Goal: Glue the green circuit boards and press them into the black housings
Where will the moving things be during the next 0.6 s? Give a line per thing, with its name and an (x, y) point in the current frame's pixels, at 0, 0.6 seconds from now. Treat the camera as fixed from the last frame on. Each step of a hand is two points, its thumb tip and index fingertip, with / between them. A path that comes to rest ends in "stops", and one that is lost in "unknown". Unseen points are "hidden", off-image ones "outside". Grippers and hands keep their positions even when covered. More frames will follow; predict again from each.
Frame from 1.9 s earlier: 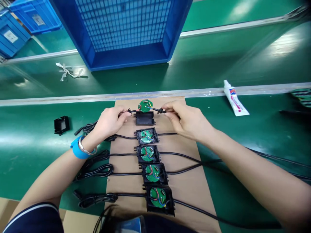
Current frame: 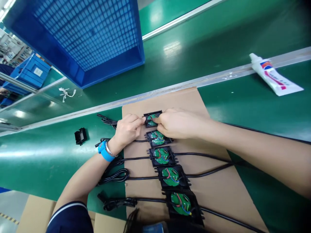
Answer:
left hand: (142, 120)/(144, 121) (138, 127)/(141, 126)

